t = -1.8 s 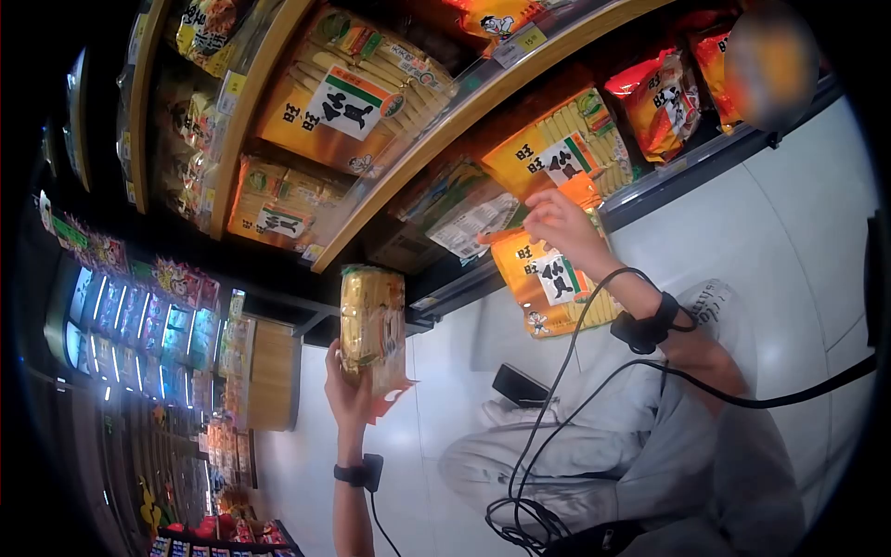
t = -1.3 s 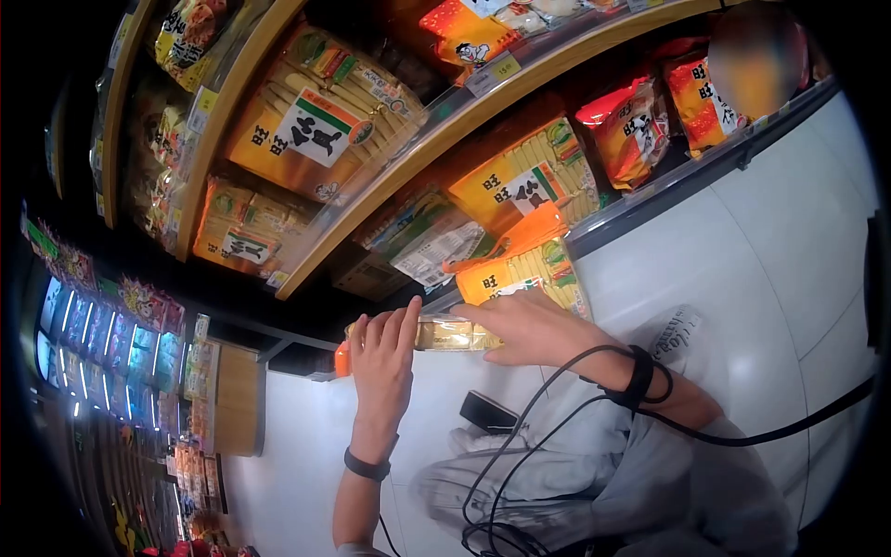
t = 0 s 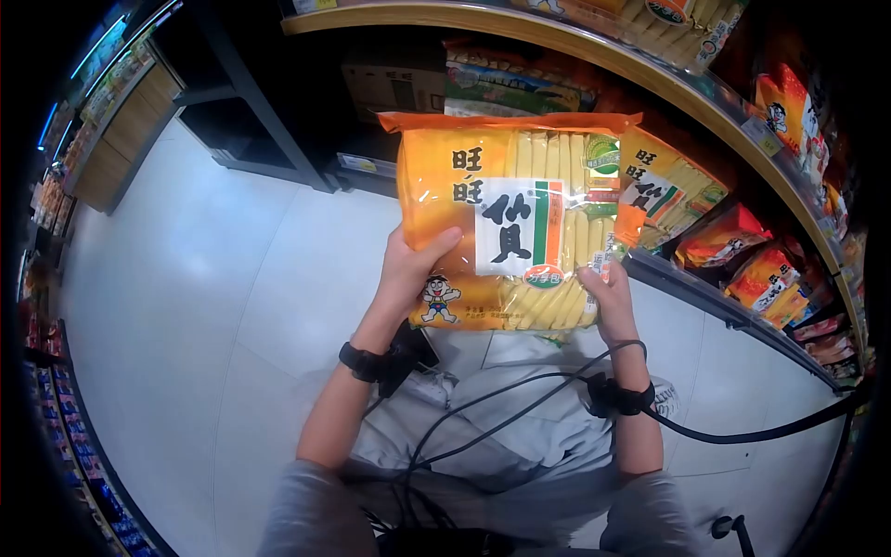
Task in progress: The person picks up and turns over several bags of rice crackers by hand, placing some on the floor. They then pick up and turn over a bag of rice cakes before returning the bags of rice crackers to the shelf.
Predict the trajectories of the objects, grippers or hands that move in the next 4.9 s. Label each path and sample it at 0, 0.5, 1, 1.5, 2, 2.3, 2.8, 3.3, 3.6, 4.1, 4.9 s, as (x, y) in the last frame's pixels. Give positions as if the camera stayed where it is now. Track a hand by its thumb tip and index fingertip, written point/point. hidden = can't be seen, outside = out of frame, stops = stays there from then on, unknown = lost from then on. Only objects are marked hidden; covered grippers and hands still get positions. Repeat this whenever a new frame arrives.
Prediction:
orange bag of rice crackers: (510, 223) (511, 224) (504, 217) (347, 257) (338, 264) (340, 269) (351, 255) (353, 239) (490, 212) (536, 267) (535, 290)
left hand: (457, 229)/(454, 212) (439, 210)/(450, 205) (421, 210)/(456, 219) (422, 224)/(454, 230) (415, 226)/(431, 232) (419, 228)/(441, 231) (416, 239)/(440, 234) (406, 242)/(431, 238) (398, 208)/(433, 214) (470, 231)/(464, 232) (504, 273)/(490, 239)
right hand: (581, 265)/(578, 243) (576, 273)/(580, 238) (621, 290)/(584, 249) (626, 277)/(571, 256) (601, 276)/(554, 259) (599, 275)/(554, 260) (594, 277)/(551, 261) (597, 269)/(557, 258) (628, 250)/(581, 227) (603, 243)/(622, 225) (596, 254)/(635, 245)

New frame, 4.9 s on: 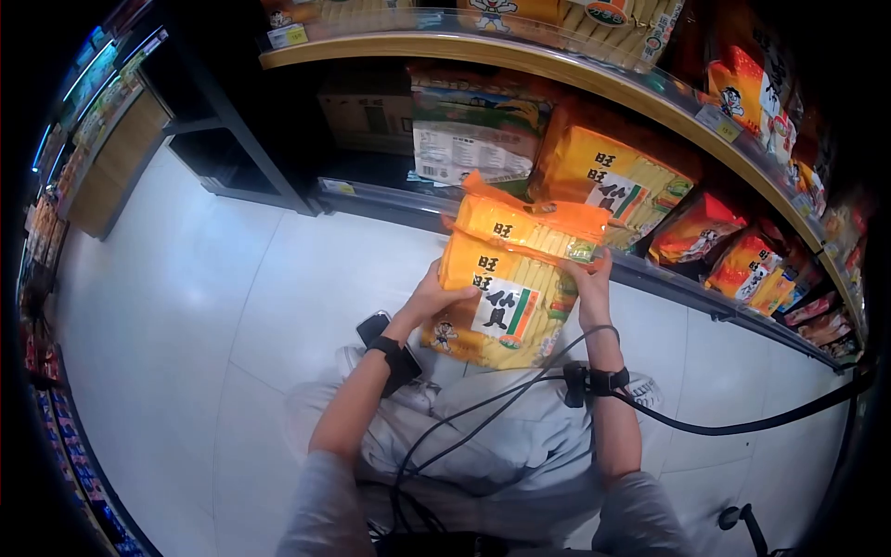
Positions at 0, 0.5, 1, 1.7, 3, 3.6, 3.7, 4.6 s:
orange bag of rice crackers: (507, 298) (498, 272) (496, 266) (500, 271) (495, 274) (488, 283) stops
orange bag of rice crackers: (529, 227) (517, 208) (506, 225) (505, 236) (503, 239) (483, 247) stops
left hand: (475, 283)/(462, 253) (465, 277)/(447, 239) (454, 265)/(416, 199) (448, 250)/(433, 233) (437, 244)/(429, 221) (476, 266)/(470, 261) (476, 264)/(467, 261) (479, 259)/(467, 254)
right hand: (562, 258)/(604, 247) (565, 256)/(595, 220) (556, 261)/(585, 219) (566, 244)/(580, 220) (551, 251)/(570, 223) (535, 264)/(551, 229) stops

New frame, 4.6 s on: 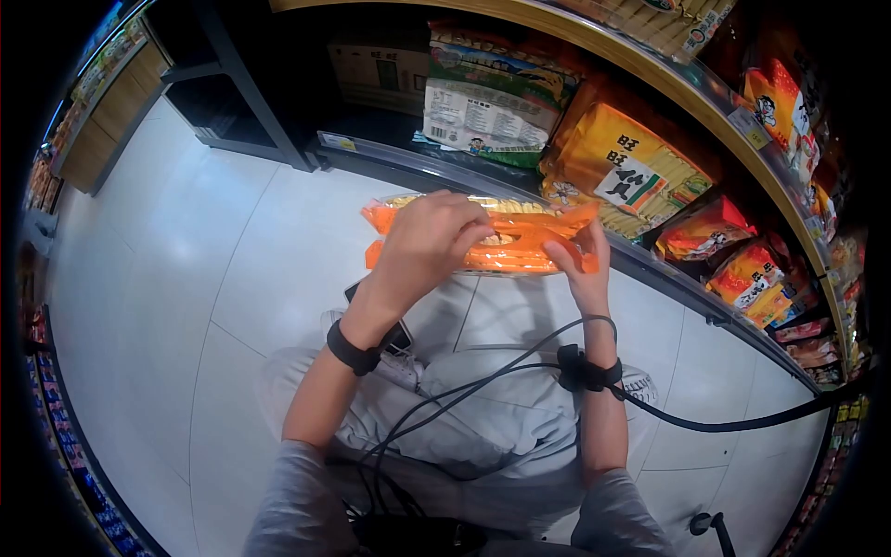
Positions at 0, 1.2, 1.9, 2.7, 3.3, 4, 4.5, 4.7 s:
orange bag of rice crackers: (494, 256) (475, 248) (468, 244) (468, 242) (472, 241) (476, 242) (477, 251) (477, 252)
orange bag of rice crackers: (507, 216) (486, 203) (475, 193) (473, 190) (482, 183) (488, 174) (487, 188) (489, 188)
left hand: (491, 228)/(478, 221) (411, 227)/(415, 174) (386, 211)/(377, 145) (395, 191)/(374, 168) (403, 191)/(385, 175) (410, 178)/(405, 173) (414, 185)/(410, 184) (412, 185)/(412, 184)
right hand: (544, 239)/(564, 206) (546, 232)/(582, 193) (554, 241)/(571, 200) (564, 240)/(571, 200) (579, 221)/(571, 221) (574, 220)/(573, 209) (562, 227)/(571, 199) (563, 228)/(567, 203)

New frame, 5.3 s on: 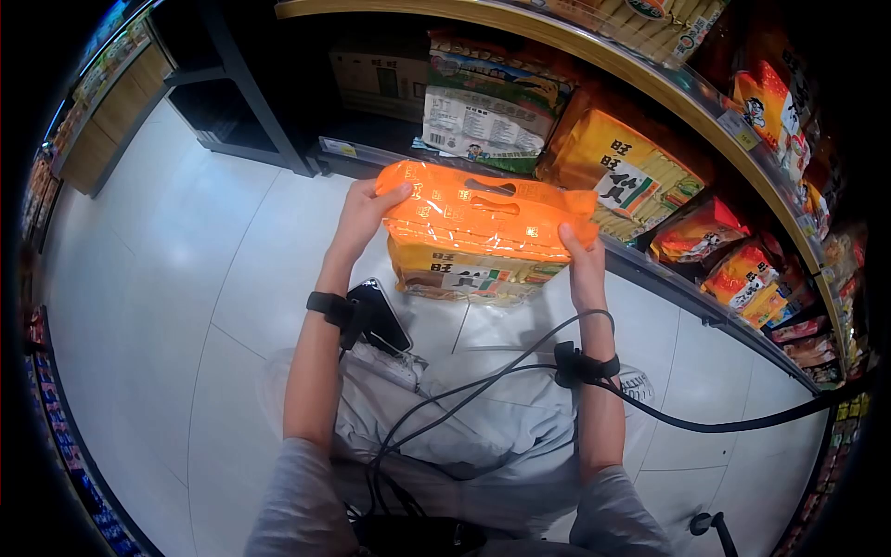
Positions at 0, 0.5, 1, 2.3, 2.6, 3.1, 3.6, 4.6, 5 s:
orange bag of rice crackers: (490, 184) (491, 180) (491, 183) (486, 185) (510, 188) (489, 183) (489, 188) (490, 183) (491, 181)
left hand: (410, 180)/(414, 189) (408, 180)/(413, 186) (397, 141)/(387, 118) outside (479, 267)/(467, 222) (422, 227)/(390, 157) (427, 253)/(423, 201) (438, 246)/(432, 200) (437, 246)/(433, 201)
right hand: (563, 224)/(560, 212) (562, 223)/(560, 212) (565, 219)/(561, 212) (564, 219)/(561, 210) (564, 218)/(561, 210) (564, 218)/(561, 213) (536, 250)/(556, 206) (525, 262)/(541, 226) (524, 261)/(543, 222)

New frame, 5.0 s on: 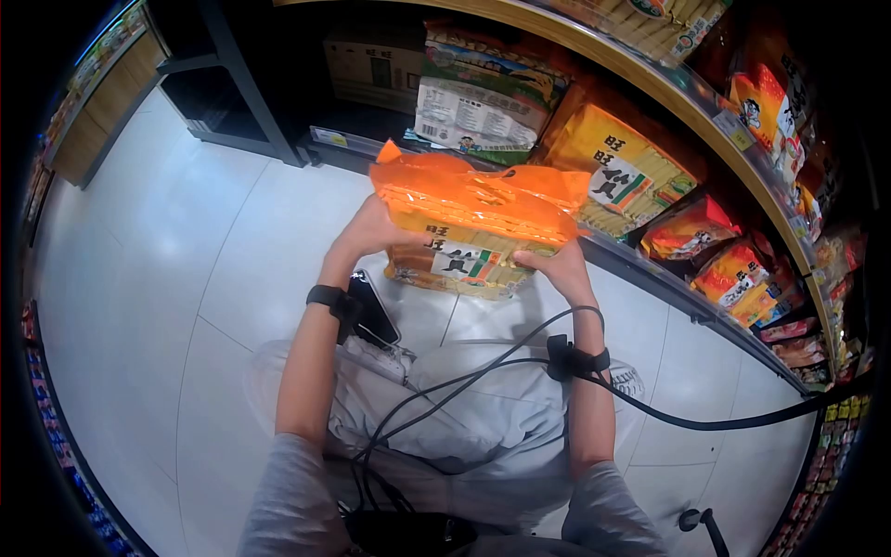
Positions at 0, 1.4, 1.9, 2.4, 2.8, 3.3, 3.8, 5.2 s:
orange bag of rice crackers: (469, 238) (434, 186) stops
orange bag of rice crackers: (483, 173) (457, 115) stops
left hand: (428, 237)/(425, 191) (383, 143)/(371, 116) outside unknown
right hand: (516, 254)/(535, 215) (500, 256)/(518, 211) (500, 254)/(516, 212) unknown

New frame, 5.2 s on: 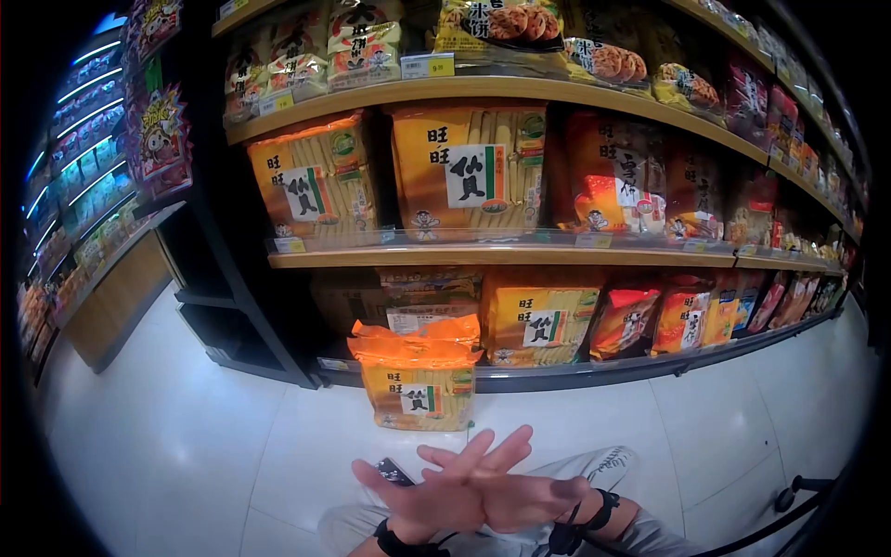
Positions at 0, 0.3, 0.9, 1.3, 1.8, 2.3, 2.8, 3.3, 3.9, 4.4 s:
orange bag of rice crackers: (419, 387) (419, 387) (416, 382) (416, 386) (417, 386) (373, 388) (354, 384) stops
orange bag of rice crackers: (418, 334) (418, 334) (410, 335) (395, 338) (393, 339) (350, 341) (328, 343) stops
orange bag of rice crackers: (432, 299) (432, 299) (432, 299) (432, 299) (432, 299) (432, 299) (432, 299) (428, 311) (421, 317) (405, 317)
orange bag of rice crackers: (542, 323) (542, 323) (542, 323) (542, 323) (542, 323) (542, 323) (542, 323) (542, 323) (552, 311) (523, 390)
left hand: (355, 462)/(490, 421) (377, 471)/(506, 432) (461, 441)/(451, 399) (473, 465)/(472, 422) (481, 482)/(489, 443) (484, 493)/(494, 459) (481, 494)/(486, 462) (482, 495)/(485, 466) (484, 493)/(486, 475) (480, 489)/(481, 469)
right hand: (588, 467)/(437, 466) (577, 476)/(446, 474) (446, 344)/(455, 311) (423, 373)/(419, 327) (436, 373)/(426, 339) (382, 372)/(382, 344) (351, 325)/(358, 303) (412, 293)/(430, 283) (412, 314)/(422, 295) (406, 317)/(411, 297)

